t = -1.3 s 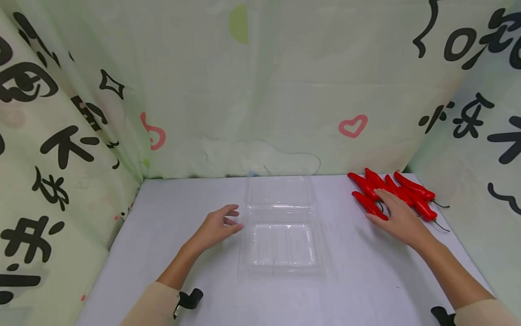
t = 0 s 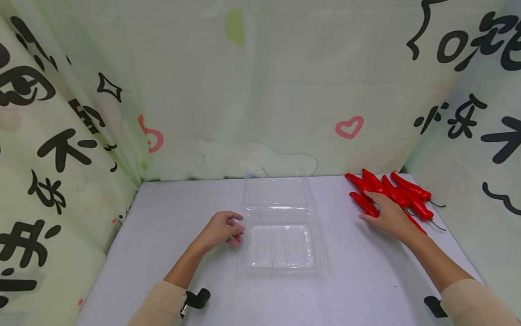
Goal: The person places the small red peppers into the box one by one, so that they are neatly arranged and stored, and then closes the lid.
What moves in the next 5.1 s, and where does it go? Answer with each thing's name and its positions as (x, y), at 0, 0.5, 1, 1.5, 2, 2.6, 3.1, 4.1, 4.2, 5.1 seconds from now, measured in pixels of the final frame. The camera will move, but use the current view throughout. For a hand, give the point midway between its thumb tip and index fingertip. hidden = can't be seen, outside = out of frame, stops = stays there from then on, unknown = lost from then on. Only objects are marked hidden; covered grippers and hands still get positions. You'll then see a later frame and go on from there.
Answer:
red chili pepper: (365, 204) (364, 203) (363, 204) (362, 205) (362, 205) (363, 205) (363, 203) (353, 200) (350, 199) (326, 198)
right hand: (371, 206) (368, 206) (369, 209) (368, 209) (370, 210) (370, 208) (371, 207) (363, 204) (361, 204) (340, 202)

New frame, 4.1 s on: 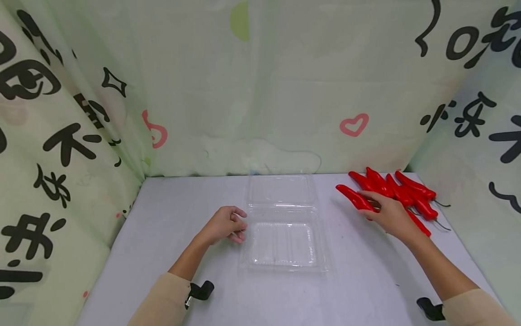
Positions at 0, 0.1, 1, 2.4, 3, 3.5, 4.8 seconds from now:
red chili pepper: (357, 198) (354, 197) (330, 196) (296, 207) (285, 215) (280, 219) (278, 225)
right hand: (367, 202) (365, 202) (343, 200) (310, 209) (300, 217) (295, 220) (292, 226)

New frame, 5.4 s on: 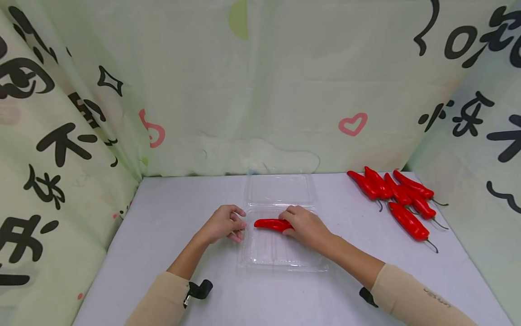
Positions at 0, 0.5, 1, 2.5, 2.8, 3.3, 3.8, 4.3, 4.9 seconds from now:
right hand: (292, 225) (292, 224) (292, 223) (293, 223) (297, 222) (313, 214) (335, 208) (365, 206) (394, 211)

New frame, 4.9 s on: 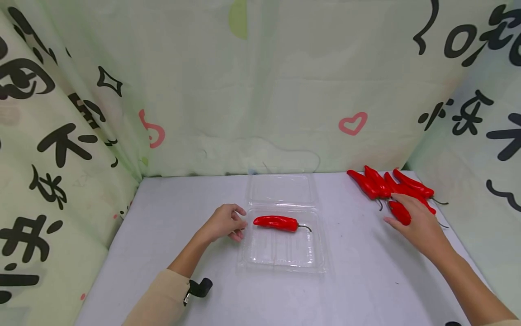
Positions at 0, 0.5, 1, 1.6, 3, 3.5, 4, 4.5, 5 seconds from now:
red chili pepper: (403, 216) (403, 216) (407, 217) (406, 219) (408, 218) (411, 218) (413, 217) (413, 213) (397, 209)
right hand: (394, 210) (407, 214) (411, 219) (411, 223) (416, 224) (420, 223) (423, 221) (422, 216) (401, 210)

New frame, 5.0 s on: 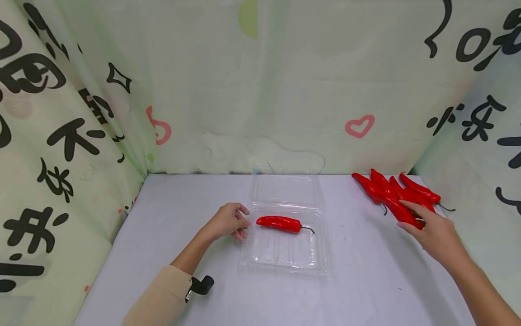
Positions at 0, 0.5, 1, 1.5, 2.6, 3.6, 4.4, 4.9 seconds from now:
red chili pepper: (403, 214) (377, 208) (358, 207) (339, 206) (298, 215) (284, 226) (282, 233) (281, 234)
right hand: (407, 215) (386, 212) (368, 211) (349, 210) (311, 218) (296, 228) (296, 234) (297, 236)

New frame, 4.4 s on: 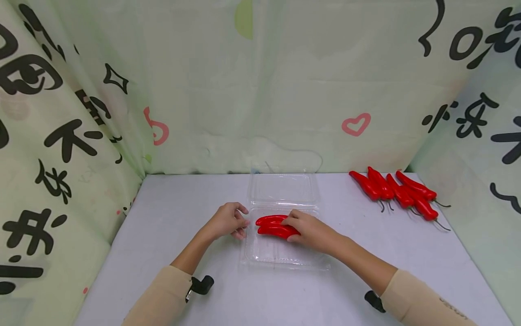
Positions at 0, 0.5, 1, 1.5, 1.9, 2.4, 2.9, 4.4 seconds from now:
right hand: (295, 232) (295, 234) (295, 234) (295, 234) (294, 233) (295, 233) (296, 233) (349, 196)

